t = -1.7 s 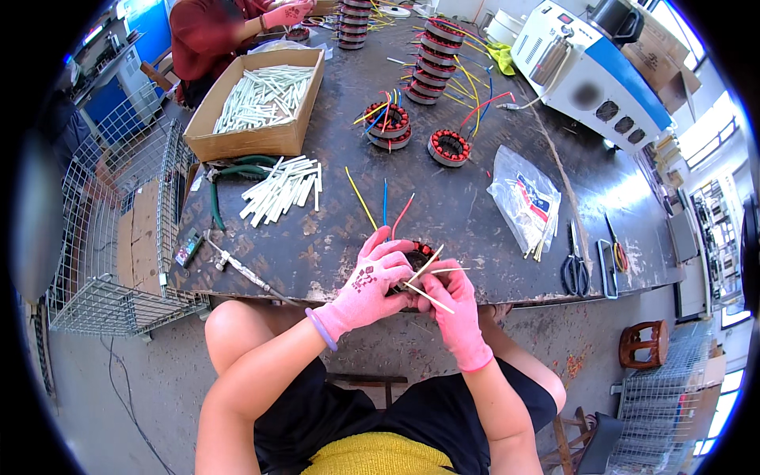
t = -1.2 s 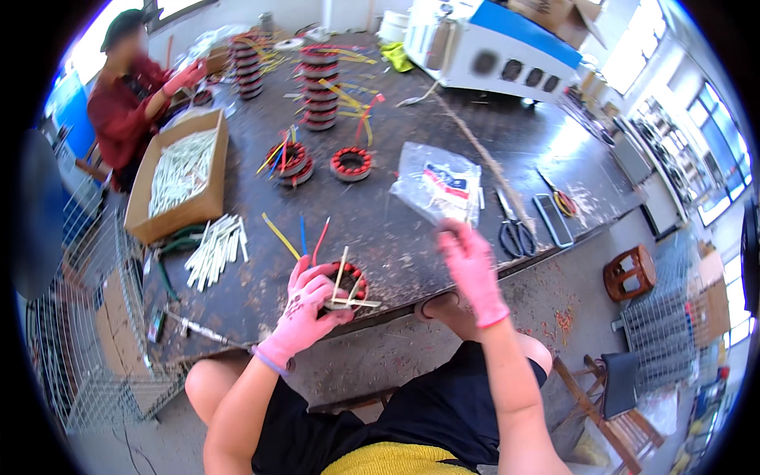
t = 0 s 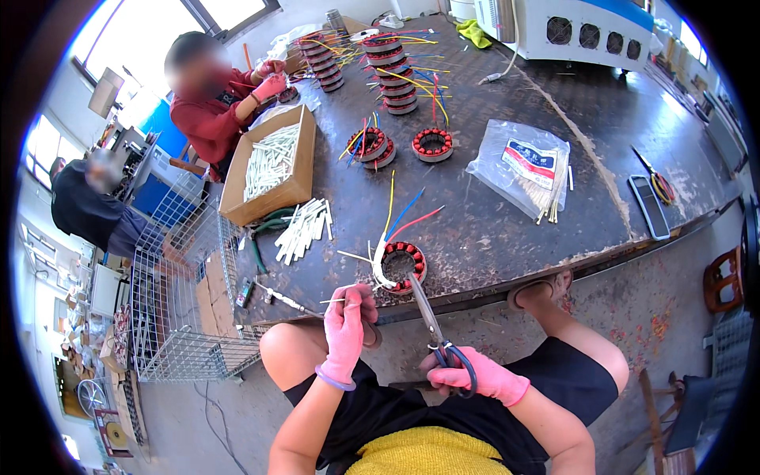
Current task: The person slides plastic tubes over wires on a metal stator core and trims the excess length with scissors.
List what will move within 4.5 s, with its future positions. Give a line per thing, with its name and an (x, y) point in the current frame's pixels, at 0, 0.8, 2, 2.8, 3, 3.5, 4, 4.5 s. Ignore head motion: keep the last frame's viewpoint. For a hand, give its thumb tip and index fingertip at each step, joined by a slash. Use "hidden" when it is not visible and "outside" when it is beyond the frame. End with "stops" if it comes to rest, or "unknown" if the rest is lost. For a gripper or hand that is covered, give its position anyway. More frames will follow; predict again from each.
large black-handled scissors: (438, 340) (421, 337) (406, 339) (401, 330) (401, 343) (383, 325) (373, 319) (369, 319)
bunch of thin cable tie ends: (337, 300) (342, 304) (336, 288) (338, 287) (334, 284) (331, 263) stops
left hand: (351, 290)/(366, 290) (350, 298)/(365, 304) (347, 275)/(362, 285) (349, 276)/(362, 289) (349, 270)/(354, 263) (342, 254)/(359, 261) stops
right hand: (431, 373)/(429, 374) (424, 347)/(425, 365) (412, 342)/(404, 368) (403, 333)/(400, 354) (410, 348)/(397, 368) (397, 325)/(375, 353) (391, 310)/(361, 344) (391, 312)/(361, 345)

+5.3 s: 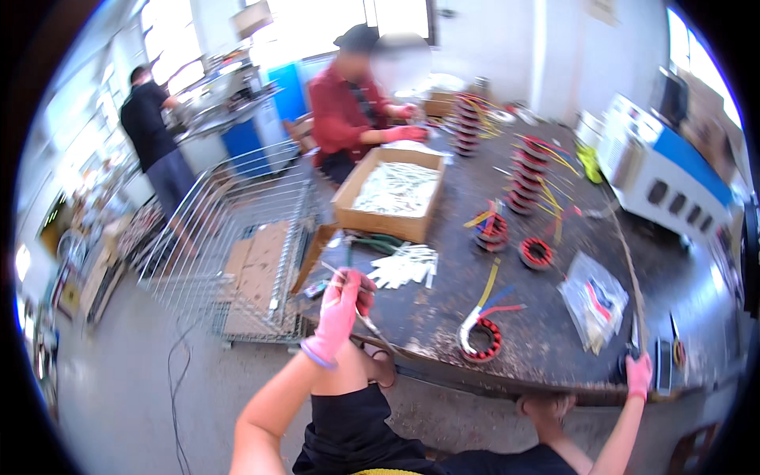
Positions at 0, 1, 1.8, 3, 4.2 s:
red-wound stator core with colored wires: (480, 340) (482, 343) (275, 248) (255, 309) (255, 309)
red-wound stator core with colored wires: (536, 253) (536, 253) (536, 253) (536, 253) (474, 327)
left hand: (355, 272)/(365, 282) (394, 348)/(409, 318) (287, 266)/(282, 251) (347, 256)/(336, 222) (453, 315)/(462, 309)
right hand: (629, 357)/(644, 352) (492, 337)/(503, 333) (442, 337)/(444, 313) (452, 330)/(454, 317) (458, 349)/(467, 336)

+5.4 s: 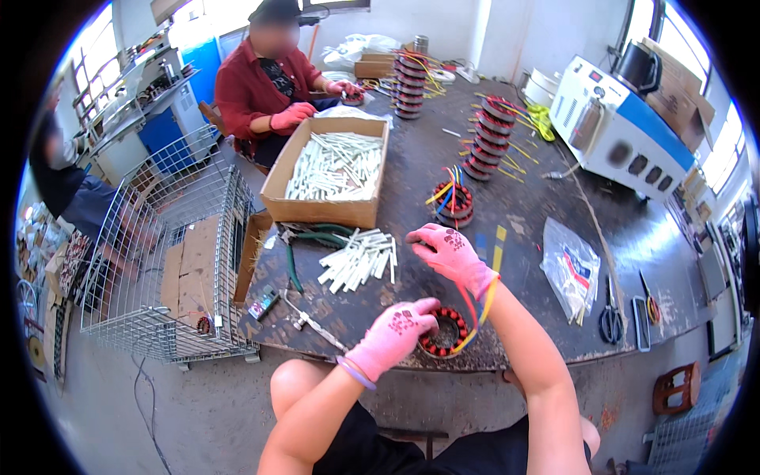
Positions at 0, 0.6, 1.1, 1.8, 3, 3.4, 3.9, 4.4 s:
bunch of white plastic tubes: hidden hidden (366, 181) (443, 136) (505, 299) (526, 300) (528, 296) (526, 257)
left hand: (422, 331)/(430, 330) (422, 359)/(439, 335) (419, 371)/(433, 343) (411, 343)/(426, 327) (472, 336)/(473, 323) (470, 320)/(474, 300) (469, 315)/(473, 294) (473, 311)/(475, 279)
right hand: (417, 246)/(412, 239) (356, 175)/(361, 174) (359, 186)/(367, 177) (431, 139)/(431, 127) (495, 306)/(499, 303) (514, 304)/(508, 299) (519, 298)/(509, 298) (521, 259)/(502, 259)

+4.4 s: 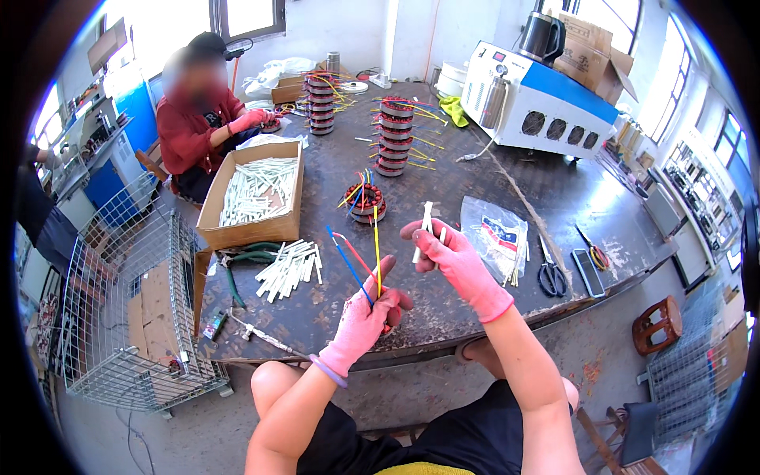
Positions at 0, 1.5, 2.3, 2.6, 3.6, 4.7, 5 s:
bunch of white plastic tubes: (426, 230) (456, 198) (438, 209) (418, 235) (411, 261) (390, 323) (387, 326)
left hand: (392, 291)/(391, 263) (390, 292)/(405, 287) (391, 292)/(406, 287) (392, 292)/(406, 287) (377, 281)/(392, 282) (390, 284)/(402, 282) (390, 288)/(402, 286)
right hand: (420, 232)/(406, 237) (444, 194)/(431, 205) (426, 206)/(422, 217) (396, 247)/(393, 245) (400, 275)/(396, 271) (391, 327)/(395, 319) (393, 327)/(395, 319)

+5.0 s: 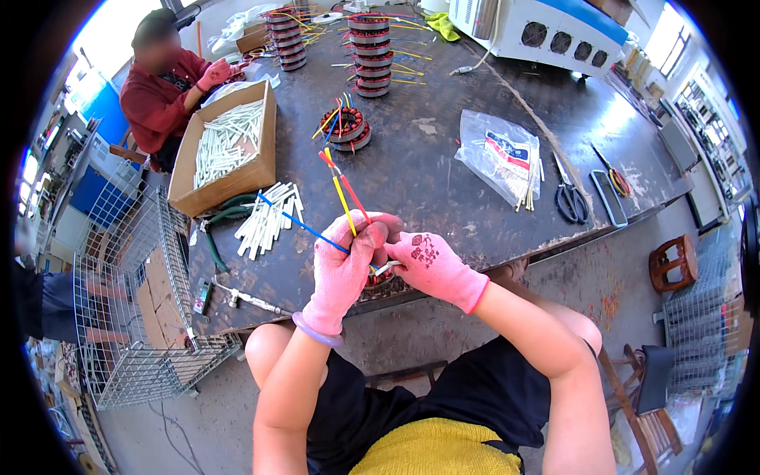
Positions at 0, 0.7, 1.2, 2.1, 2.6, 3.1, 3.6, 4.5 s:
red-wound stator core with colored wires: (375, 274) (369, 264) (373, 266) (370, 262) (368, 264) (365, 265) (381, 270) (364, 256)
bunch of white plastic tubes: (385, 267) (454, 239) (446, 229) (357, 171) (369, 241) (400, 264) (416, 260) (446, 252)
left hand: (376, 225)/(392, 221) (346, 216)/(364, 213) (370, 243)/(377, 223) (387, 246)/(376, 233) (383, 248)/(372, 213) (360, 258)/(370, 231) (383, 221)/(394, 224) (339, 224)/(357, 222)
right hand: (392, 268)/(393, 257) (445, 200)/(422, 246) (413, 218)/(405, 220) (294, 239)/(331, 211) (336, 276)/(344, 255) (383, 278)/(391, 263) (385, 269)/(391, 259) (425, 253)/(420, 244)

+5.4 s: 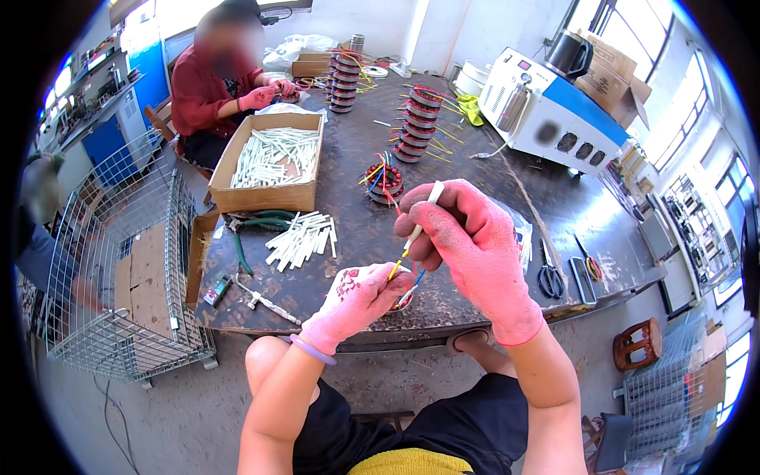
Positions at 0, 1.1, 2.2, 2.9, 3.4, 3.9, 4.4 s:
red-wound stator core with colored wires: (397, 297) (398, 300) (377, 287) (376, 296) (386, 296) (398, 299) (405, 302)
bunch of white plastic tubes: (425, 214) hidden (395, 285) (395, 285) (390, 285) hidden hidden
left hand: (406, 287)/(405, 282) (395, 281)/(416, 278) (366, 284)/(374, 277) (363, 287)/(370, 281) (379, 293)/(372, 270) (387, 279)/(397, 274) (404, 286)/(418, 281)
right hand: (420, 211)/(409, 207) (389, 313)/(394, 304) (378, 319)/(385, 292) (383, 322)/(387, 295) (394, 322)/(395, 295) (406, 319)/(409, 304) (405, 310)/(409, 292)

